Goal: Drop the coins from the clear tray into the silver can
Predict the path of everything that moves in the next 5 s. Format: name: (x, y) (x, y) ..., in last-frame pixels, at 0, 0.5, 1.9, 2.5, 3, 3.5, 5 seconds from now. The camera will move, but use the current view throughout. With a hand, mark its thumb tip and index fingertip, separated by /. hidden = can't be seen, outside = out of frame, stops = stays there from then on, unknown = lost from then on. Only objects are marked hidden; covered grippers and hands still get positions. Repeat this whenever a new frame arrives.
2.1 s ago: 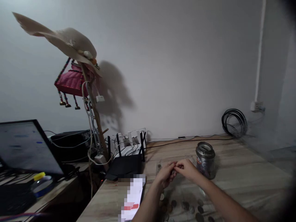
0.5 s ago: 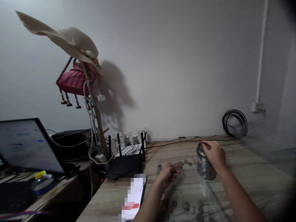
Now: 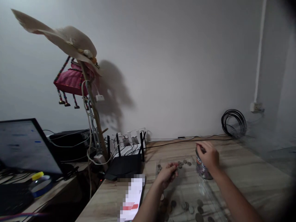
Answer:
left hand: (178, 165)/(179, 165) (178, 164)/(182, 171) (177, 166)/(180, 167) (177, 170)/(179, 164) (178, 168)/(178, 161) (175, 172)/(180, 166) (173, 159)/(180, 167)
right hand: (198, 146)/(195, 144) (183, 157)/(182, 159) (186, 155)/(184, 156) (206, 146)/(206, 147) (177, 168)/(175, 169) (207, 147)/(206, 147) (205, 145)/(203, 143)

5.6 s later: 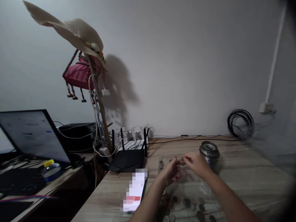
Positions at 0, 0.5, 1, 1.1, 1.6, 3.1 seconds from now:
handful of coins: (176, 172) (168, 167) (169, 168) (170, 169) (172, 170) hidden
left hand: (176, 156)/(186, 165) (164, 154)/(171, 155) (165, 155)/(172, 155) (165, 155)/(173, 155) (170, 156)/(178, 158) (161, 151)/(165, 152)
right hand: (186, 158)/(185, 159) (209, 144)/(210, 146) (200, 147)/(198, 144) (185, 160)/(182, 157) (176, 169)/(173, 171) (197, 147)/(194, 145)

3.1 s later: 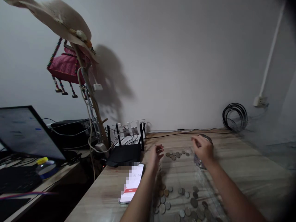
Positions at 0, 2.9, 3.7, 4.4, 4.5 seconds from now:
handful of coins: hidden hidden (173, 189) (171, 177) (171, 178)
left hand: (157, 145)/(161, 145) (180, 213)/(182, 211) (172, 181)/(173, 184) (171, 172)/(173, 170) (171, 172)/(173, 170)
right hand: (192, 140)/(189, 138) (211, 217)/(210, 214) outside (218, 220)/(211, 218) (218, 219)/(214, 220)

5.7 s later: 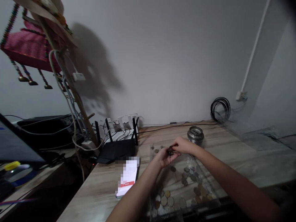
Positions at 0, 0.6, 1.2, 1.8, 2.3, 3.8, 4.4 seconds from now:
right hand: (173, 149)/(174, 152) (196, 130)/(195, 130) (170, 147)/(167, 148) (198, 128)/(197, 128) (170, 147)/(167, 148) (195, 128)/(194, 129) (171, 148)/(168, 149)

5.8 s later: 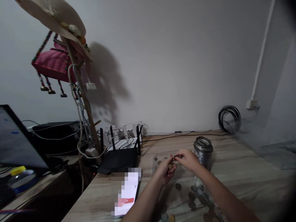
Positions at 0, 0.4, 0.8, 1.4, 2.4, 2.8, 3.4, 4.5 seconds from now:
left hand: (173, 156)/(177, 161) (175, 165)/(175, 159) (173, 158)/(173, 154) (171, 157)/(175, 158) (173, 155)/(173, 151) (172, 154)/(177, 153) (171, 158)/(176, 158) (165, 153)/(173, 156)
right hand: (177, 152)/(176, 155) (202, 138)/(201, 137) (191, 142)/(187, 138) (181, 148)/(177, 148) unknown

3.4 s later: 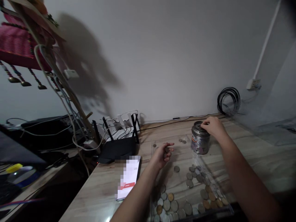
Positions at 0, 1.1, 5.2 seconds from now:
left hand: (169, 144)/(173, 144) (162, 141)/(171, 143) (167, 220)/(171, 217)
right hand: (202, 125)/(202, 126) (188, 126)/(187, 126) (218, 199)/(213, 202)

